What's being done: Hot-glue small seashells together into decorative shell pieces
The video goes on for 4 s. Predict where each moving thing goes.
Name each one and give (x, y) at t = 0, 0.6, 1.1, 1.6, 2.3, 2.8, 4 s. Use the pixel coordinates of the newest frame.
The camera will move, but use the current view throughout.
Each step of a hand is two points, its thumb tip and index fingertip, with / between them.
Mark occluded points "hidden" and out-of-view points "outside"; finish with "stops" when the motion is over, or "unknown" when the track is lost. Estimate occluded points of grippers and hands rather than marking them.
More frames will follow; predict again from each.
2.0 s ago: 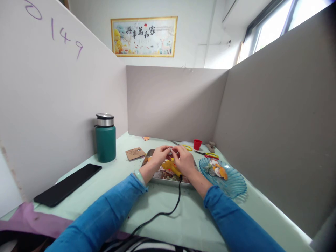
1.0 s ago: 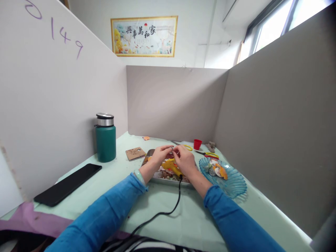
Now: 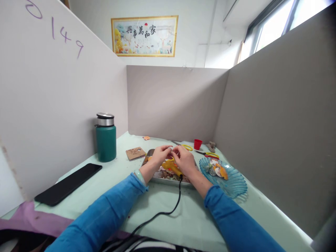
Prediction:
yellow hot glue gun: (172, 167) (172, 165) (180, 149) (185, 140) (183, 146) (183, 145) (185, 143)
small white seashell piece: (171, 148) (160, 143) (155, 141) (162, 144) (165, 144) stops
left hand: (173, 149)/(174, 147) (161, 142)/(161, 141) (156, 141)/(155, 139) (164, 142)/(163, 142) (165, 142)/(164, 141) stops
right hand: (174, 152)/(174, 153) (170, 173)/(176, 167) (176, 152)/(179, 155) (181, 148)/(179, 146) (179, 152)/(181, 158) stops

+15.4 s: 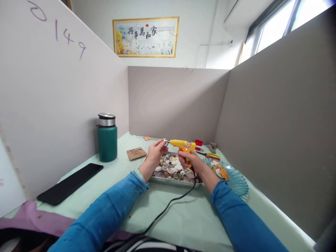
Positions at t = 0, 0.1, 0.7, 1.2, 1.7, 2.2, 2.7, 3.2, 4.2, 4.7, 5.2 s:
yellow hot glue gun: (185, 146) (185, 146) (186, 145) (185, 145) (185, 145) (186, 144) (185, 145) (185, 145) (185, 145) (173, 160) (174, 164)
right hand: (180, 153)/(183, 159) (180, 153)/(183, 159) (180, 152)/(182, 158) (180, 152)/(182, 158) (180, 152)/(183, 158) (180, 152)/(184, 159) (180, 152)/(183, 158) (180, 153)/(183, 158) (180, 151)/(182, 157) (171, 166)/(174, 161) (172, 166)/(175, 164)

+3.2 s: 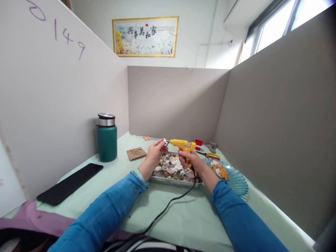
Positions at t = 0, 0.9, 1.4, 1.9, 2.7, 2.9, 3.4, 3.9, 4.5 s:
yellow hot glue gun: (185, 145) (185, 145) (173, 160) (174, 163) (174, 166) stops
small white seashell piece: (166, 142) (164, 142) (163, 142) (167, 143) (173, 146) (173, 146) (174, 148) stops
left hand: (167, 141)/(167, 140) (165, 141)/(165, 140) (164, 140)/(163, 140) (167, 142)/(167, 141) (171, 146)/(170, 144) (172, 146)/(172, 145) (174, 147)/(173, 146) (173, 147)/(170, 148) (173, 149)/(172, 149)
right hand: (180, 152)/(183, 158) (180, 151)/(182, 157) (171, 166)/(174, 161) (172, 165)/(175, 164) (173, 152)/(176, 150) stops

